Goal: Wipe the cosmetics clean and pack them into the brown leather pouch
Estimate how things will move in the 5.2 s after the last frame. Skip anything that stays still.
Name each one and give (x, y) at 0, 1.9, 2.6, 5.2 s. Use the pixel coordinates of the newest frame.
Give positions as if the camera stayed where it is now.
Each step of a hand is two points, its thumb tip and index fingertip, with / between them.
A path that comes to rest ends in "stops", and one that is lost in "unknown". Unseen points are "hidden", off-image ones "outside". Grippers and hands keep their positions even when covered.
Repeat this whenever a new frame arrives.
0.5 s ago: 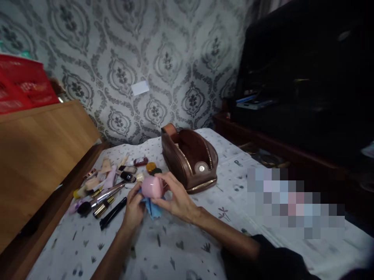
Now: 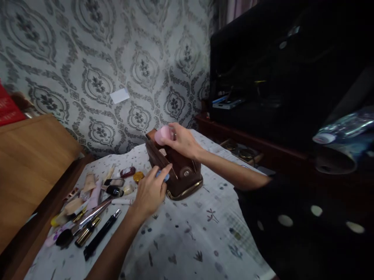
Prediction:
blue wiping cloth: (163, 175) (165, 182) (140, 198) (91, 217)
pink round jar: (164, 135) (167, 161) stops
left hand: (160, 181)/(171, 164) (160, 186)/(167, 169) (136, 205)/(141, 190) (86, 210)/(88, 204)
right hand: (162, 141)/(166, 128) (159, 155)/(164, 153) (157, 218)/(151, 215) (147, 122)/(146, 119)

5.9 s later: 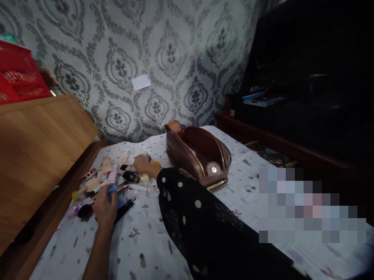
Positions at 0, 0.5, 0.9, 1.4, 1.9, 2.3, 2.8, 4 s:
blue wiping cloth: (115, 194) (113, 188) (133, 193) (164, 217) (147, 200) (162, 214) (158, 207) (156, 202)
dark red bottle with white cap: (147, 159) (139, 153) (154, 197) (161, 193) (164, 196) (169, 191) (163, 194) (169, 206)
left hand: (112, 190)/(114, 184) (112, 190)/(114, 182) (131, 189)/(131, 180) (162, 217)/(168, 215) (146, 195)/(148, 191) (164, 214)/(170, 210) (157, 204)/(161, 198) (153, 197)/(158, 189)
right hand: (133, 167)/(135, 161) (133, 153)/(132, 147) (153, 191)/(151, 188) (159, 189)/(158, 188) (157, 188)/(157, 190) (164, 182)/(161, 187) (162, 183)/(159, 186) (168, 202)/(167, 194)

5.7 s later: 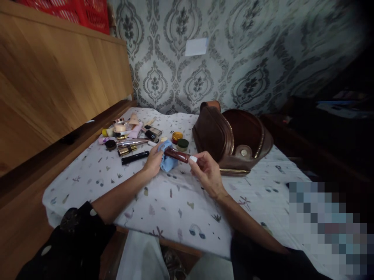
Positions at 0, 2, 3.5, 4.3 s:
blue wiping cloth: (167, 158) hidden (167, 161) (214, 126)
dark red bottle with white cap: (179, 156) (178, 157) (176, 162) (269, 113)
right hand: (189, 159)/(193, 160) (186, 159)/(187, 156) (184, 162)/(183, 159) (299, 105)/(287, 105)

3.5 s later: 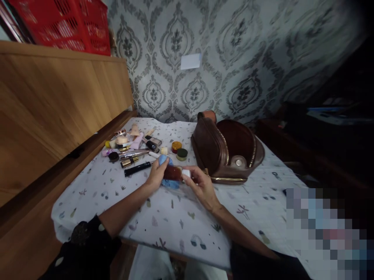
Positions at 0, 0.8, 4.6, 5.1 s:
blue wiping cloth: (167, 173) (208, 142) (225, 133) (190, 161)
dark red bottle with white cap: (175, 173) (248, 135) hidden (219, 130)
left hand: (170, 157)/(168, 162) (220, 128)/(218, 131) (219, 132)/(221, 132) (187, 160)/(195, 162)
right hand: (183, 175)/(182, 171) (276, 129)/(267, 126) unknown

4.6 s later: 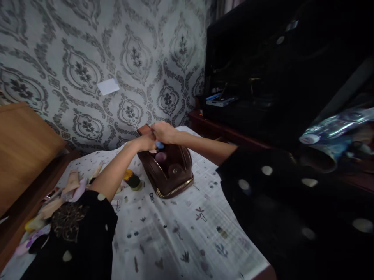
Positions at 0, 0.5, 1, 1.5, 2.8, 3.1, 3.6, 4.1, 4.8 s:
blue wiping cloth: (160, 145) (135, 196) (131, 211) (132, 211) (128, 207) (133, 207) (123, 213) (113, 201) (127, 206)
black bottle with silver cap: (99, 191) (99, 191) (99, 191) (93, 191) (126, 219) (131, 208) (132, 203) (123, 215) (128, 218)
left hand: (154, 147)/(157, 146) (131, 197)/(141, 193) (128, 215)/(134, 204) (128, 218)/(131, 206) (136, 226)/(125, 191) (135, 222)/(129, 190) (124, 207)/(127, 204) (114, 205)/(115, 211) (134, 221)/(131, 211)

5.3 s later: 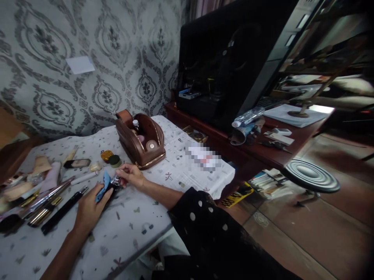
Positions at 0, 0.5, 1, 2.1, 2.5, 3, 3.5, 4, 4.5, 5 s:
blue wiping cloth: (104, 185) (95, 185) (110, 192) (95, 209) (107, 187) (92, 206) (101, 194) (106, 187) (100, 190) (109, 199)
black bottle with silver cap: (111, 187) (108, 191) (111, 185) (110, 187) (108, 187) (105, 187) (107, 185) (109, 184) (111, 183) (104, 181)
left hand: (110, 190)/(107, 193) (98, 182)/(101, 177) (101, 201)/(112, 194) (94, 220)/(106, 214) (112, 197)/(121, 190) (92, 214)/(105, 206) (101, 206)/(111, 199) (111, 196)/(119, 190) (101, 200)/(101, 192) (112, 187)/(111, 181)
right hand: (114, 170)/(119, 172) (115, 171)/(113, 168) (113, 172)/(116, 174) (114, 171)/(112, 168) (111, 176)/(117, 174) (111, 176)/(111, 170) (112, 176)/(117, 170) (109, 180)/(117, 175) (114, 170)/(121, 172) (110, 175)/(111, 177)

